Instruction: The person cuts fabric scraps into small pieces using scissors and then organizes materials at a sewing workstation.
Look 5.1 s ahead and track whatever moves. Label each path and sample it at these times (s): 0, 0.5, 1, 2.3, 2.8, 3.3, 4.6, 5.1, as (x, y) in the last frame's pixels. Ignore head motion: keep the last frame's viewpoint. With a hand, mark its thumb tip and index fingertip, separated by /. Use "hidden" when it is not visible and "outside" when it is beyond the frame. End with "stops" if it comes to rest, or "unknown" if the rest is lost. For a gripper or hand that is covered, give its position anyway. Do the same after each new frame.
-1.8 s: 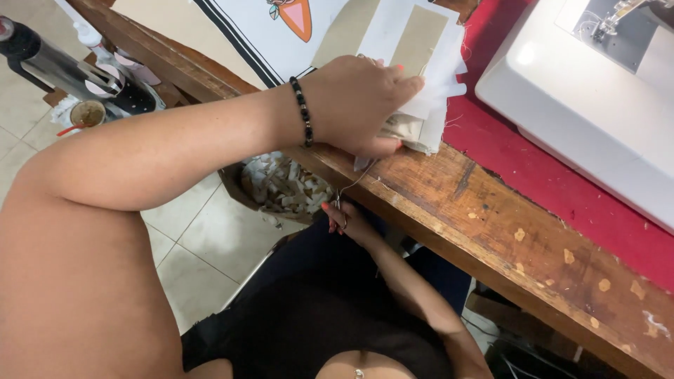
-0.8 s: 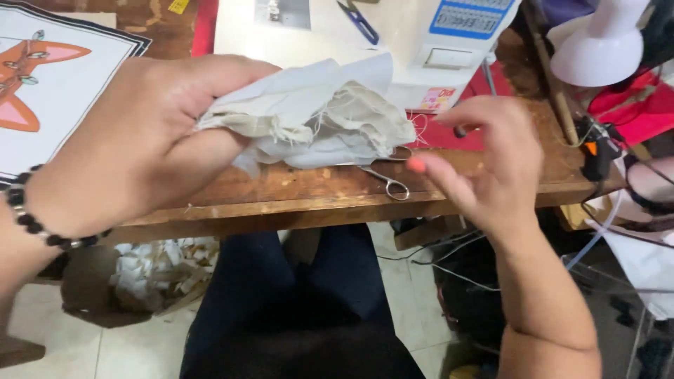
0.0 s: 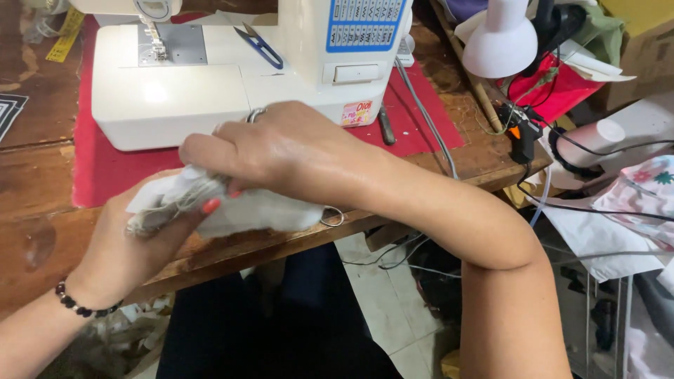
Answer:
stack of white and beige fabric scraps: (216, 200) (240, 153) (283, 191) hidden hidden hidden hidden hidden
fox-print fabric panel: (11, 111) (11, 111) (11, 111) (11, 111) (11, 111) (11, 111) outside outside
left hand: (204, 213)/(195, 169) (221, 201)/(209, 166) (218, 184)/(266, 177) (385, 229)/(421, 198) (376, 235)/(419, 194) (386, 237)/(398, 217) outside outside
right hand: (231, 153)/(199, 156) (288, 182)/(307, 120) (333, 154)/(318, 136) unknown

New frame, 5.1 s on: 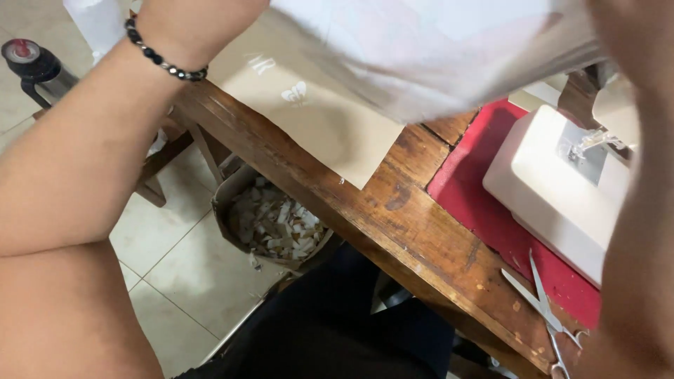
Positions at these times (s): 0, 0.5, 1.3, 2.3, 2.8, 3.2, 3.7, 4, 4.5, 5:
fox-print fabric panel: (432, 53) (404, 139) (376, 125) (384, 138) stops
left hand: (303, 18)/(313, 5) (393, 32)/(386, 23) (416, 131)/(420, 93) (392, 155)/(404, 117) (393, 146)/(394, 112) (379, 149)/(388, 126) (588, 328)/(606, 316) outside outside outside

